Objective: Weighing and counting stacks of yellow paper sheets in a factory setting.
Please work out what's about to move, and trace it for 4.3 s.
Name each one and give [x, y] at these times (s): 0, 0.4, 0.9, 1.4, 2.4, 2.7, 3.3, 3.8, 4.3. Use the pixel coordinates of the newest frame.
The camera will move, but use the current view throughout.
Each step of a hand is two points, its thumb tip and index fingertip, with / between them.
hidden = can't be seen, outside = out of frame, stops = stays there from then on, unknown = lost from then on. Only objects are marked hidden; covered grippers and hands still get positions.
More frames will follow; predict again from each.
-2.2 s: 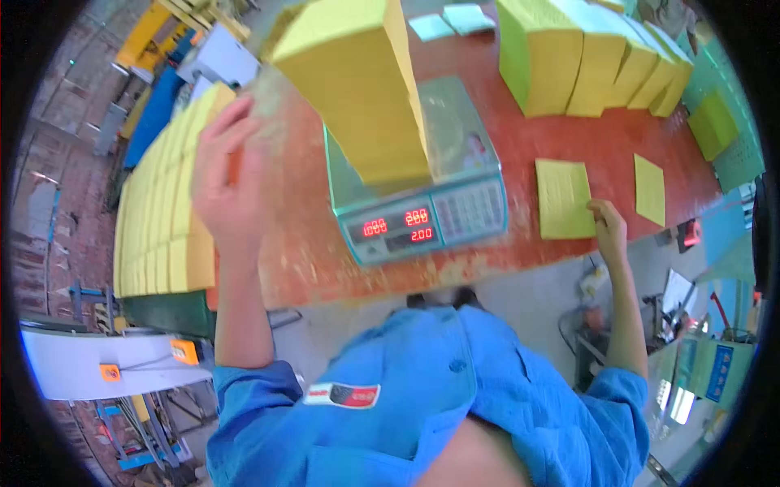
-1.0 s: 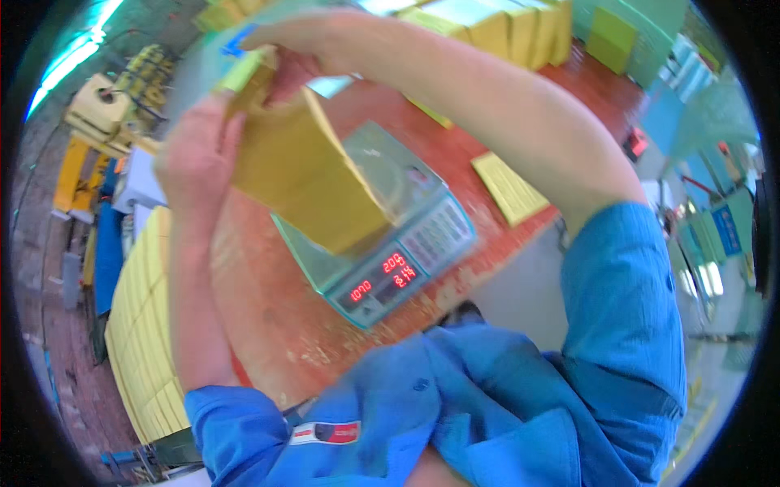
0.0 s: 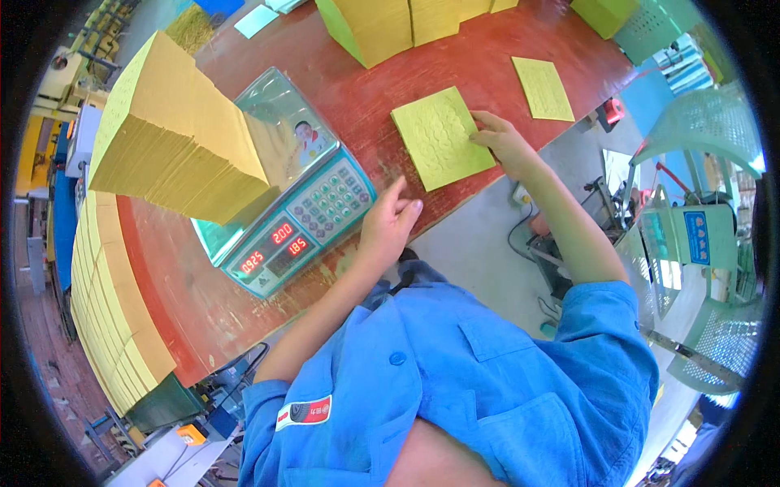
thin pile of yellow sheets: [409, 156] [409, 156] [409, 156] [409, 156] [438, 119] [501, 135] [499, 120] stops
small bundle of yellow sheets: [442, 138] [444, 135] [450, 129] [452, 140] [427, 198] [417, 153] stops
left hand: [417, 207]/[404, 185] [434, 177]/[412, 147] unknown
right hand: [473, 139]/[464, 119] [477, 130]/[471, 108] [481, 127]/[476, 107] [487, 166]/[480, 134] [474, 156]/[473, 126] [518, 173]/[527, 153] [542, 144]/[543, 132] [406, 142]/[394, 123] [341, 187]/[328, 175]

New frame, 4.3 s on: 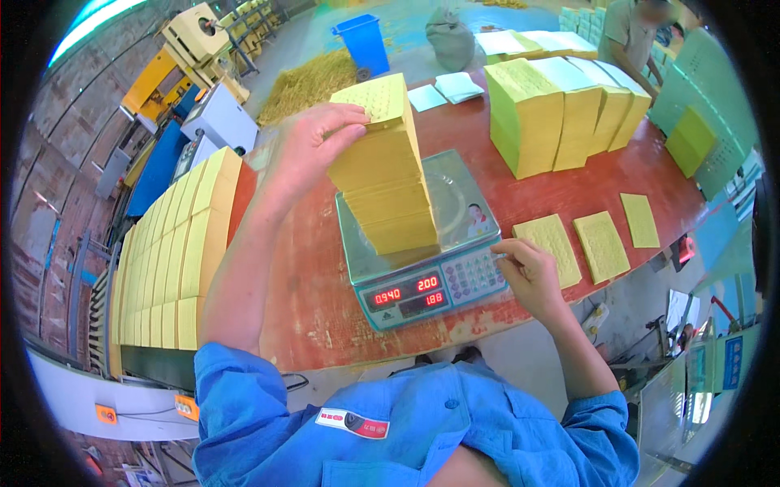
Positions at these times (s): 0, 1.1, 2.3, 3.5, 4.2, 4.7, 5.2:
few embossed yellow sheets: [369, 101] [561, 326] [555, 264] [544, 253] [552, 254] hidden hidden
left hand: [356, 133]/[360, 122] [531, 321]/[529, 309] [535, 260]/[542, 251] [532, 295]/[526, 283] [540, 304]/[529, 286] [517, 317]/[525, 301] [333, 101]/[349, 116]
right hand: [503, 262]/[498, 250] [573, 348]/[568, 324] [581, 277]/[588, 257] [567, 251]/[568, 240] [575, 254]/[577, 242] [578, 245]/[582, 235] [435, 130]/[421, 131]

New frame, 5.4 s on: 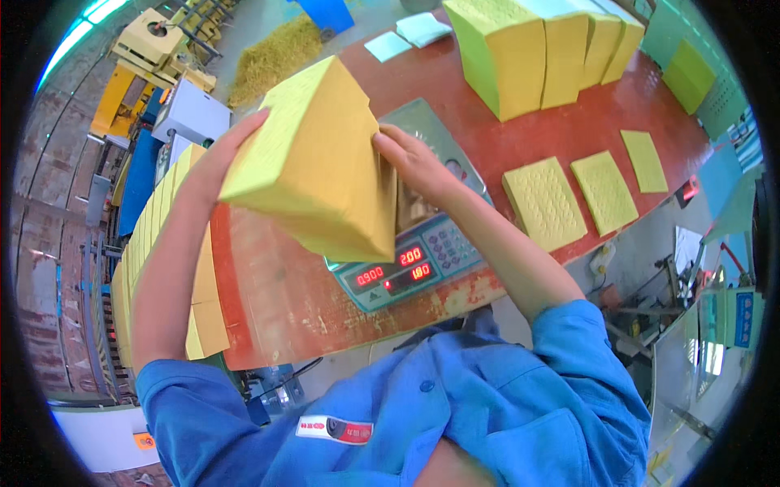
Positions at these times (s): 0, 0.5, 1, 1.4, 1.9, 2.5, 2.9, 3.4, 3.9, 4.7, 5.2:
tall stack of yellow paper: [319, 164] [316, 189] [291, 336] [283, 299] [279, 304] [261, 297] [273, 284] [274, 290] [255, 293] [357, 300] [602, 159]
left hand: [264, 112]/[285, 123] [259, 152]/[283, 158] [245, 352]/[261, 333] [252, 346]/[251, 334] [239, 330]/[250, 322] [261, 349]/[242, 331] [268, 339]/[252, 324] [270, 346]/[262, 336] [228, 327]/[225, 313] [230, 282]/[222, 230] [562, 101]/[572, 107]
right hand: [379, 137]/[373, 131] [405, 249]/[381, 254] [298, 307]/[310, 284] [283, 290]/[305, 272] [270, 296]/[282, 277] [273, 315]/[267, 258] [288, 298]/[288, 255] [297, 304]/[293, 253] [268, 295]/[275, 265] [481, 286]/[437, 270] [668, 187]/[636, 178]

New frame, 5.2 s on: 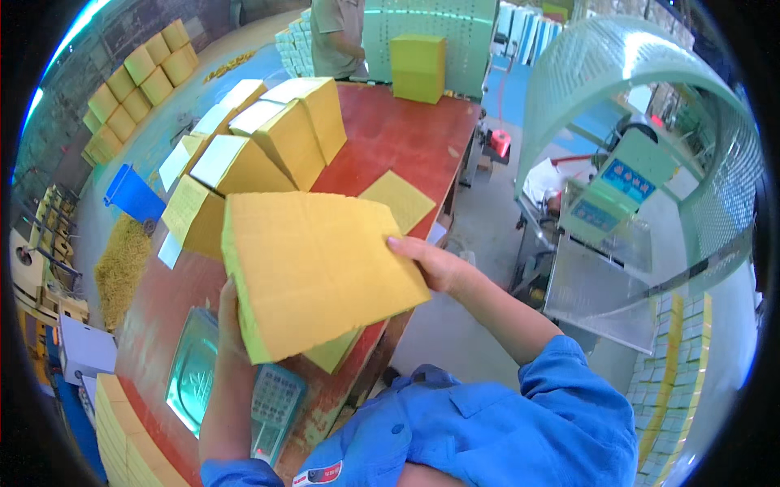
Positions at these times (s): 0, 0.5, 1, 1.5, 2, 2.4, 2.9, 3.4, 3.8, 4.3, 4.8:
tall stack of yellow paper: [319, 270] [358, 164] [362, 158] [361, 165] [386, 120] [391, 106] [400, 84] [398, 77] [400, 84] stops
left hand: [234, 278]/[259, 260] [310, 162]/[329, 155] [321, 150]/[338, 147] [312, 173]/[328, 170] [362, 94]/[366, 107] [376, 73]/[377, 94] [390, 49]/[387, 68] [394, 57]/[380, 66] [233, 220]/[232, 218] [244, 271]/[228, 265] [256, 254]/[236, 253]
right hand: [390, 240]/[367, 251] [393, 129]/[383, 149] [392, 126]/[394, 145] [415, 124]/[405, 132] [448, 122]/[448, 124] [405, 158]/[415, 157] [416, 127]/[422, 125] [416, 126]/[421, 124] [426, 128]/[429, 127] [325, 81]/[327, 62] [313, 91]/[311, 89]

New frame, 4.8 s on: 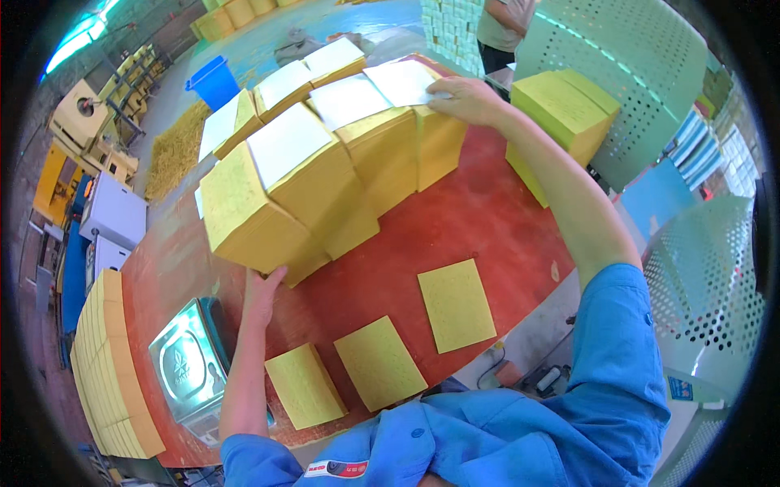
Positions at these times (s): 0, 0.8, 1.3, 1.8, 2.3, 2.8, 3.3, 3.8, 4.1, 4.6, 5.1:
row of white-topped yellow paper stacks: [335, 164] [404, 117] [421, 106] [379, 147] stops
short stack of yellow paper: hidden hidden hidden [144, 450] [144, 450] [139, 442] [155, 452] [163, 465] [149, 420] [159, 366] [162, 373]
left hand: [283, 269]/[265, 250] [370, 199]/[339, 173] [393, 175]/[352, 152] [336, 364]/[293, 325] outside [145, 449]/[134, 446] [165, 462]/[148, 446] [162, 469]/[162, 454] [145, 425]/[154, 405] [165, 396]/[183, 384] [191, 463]/[210, 461]
right hand: [430, 101]/[430, 92] [496, 66]/[489, 58] [506, 58]/[505, 54] [440, 213]/[413, 202] outside/[278, 486] [225, 480]/[222, 477] [221, 483]/[226, 476] outside/[177, 468] [171, 454]/[140, 436] [160, 398]/[145, 380] [403, 277]/[419, 252]

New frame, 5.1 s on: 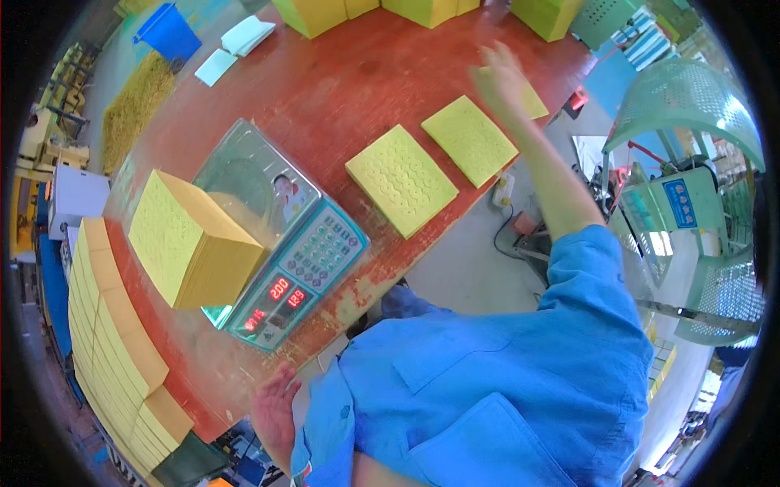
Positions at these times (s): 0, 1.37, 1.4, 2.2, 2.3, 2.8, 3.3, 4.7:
thin pile of yellow sheets: [469, 141] [472, 170] [475, 171] [426, 194] [395, 191] [405, 188] [451, 201] [417, 184]
small bundle of yellow sheets: [401, 180] [401, 180] [401, 180] [401, 180] [402, 183] [406, 193] [439, 188] [414, 182]
left hand: [251, 394]/[276, 377] [412, 210]/[404, 168] [410, 210]/[403, 167] [410, 205]/[403, 199] [375, 206]/[368, 200] [383, 220]/[367, 209] [457, 225]/[430, 201] [402, 203]/[396, 190]
right hand: [472, 69]/[482, 48] [508, 180]/[507, 176] [510, 180]/[508, 176] [449, 157]/[439, 151] [412, 153]/[407, 146] [460, 211]/[456, 188] [493, 218]/[479, 197] [446, 179]/[437, 152]

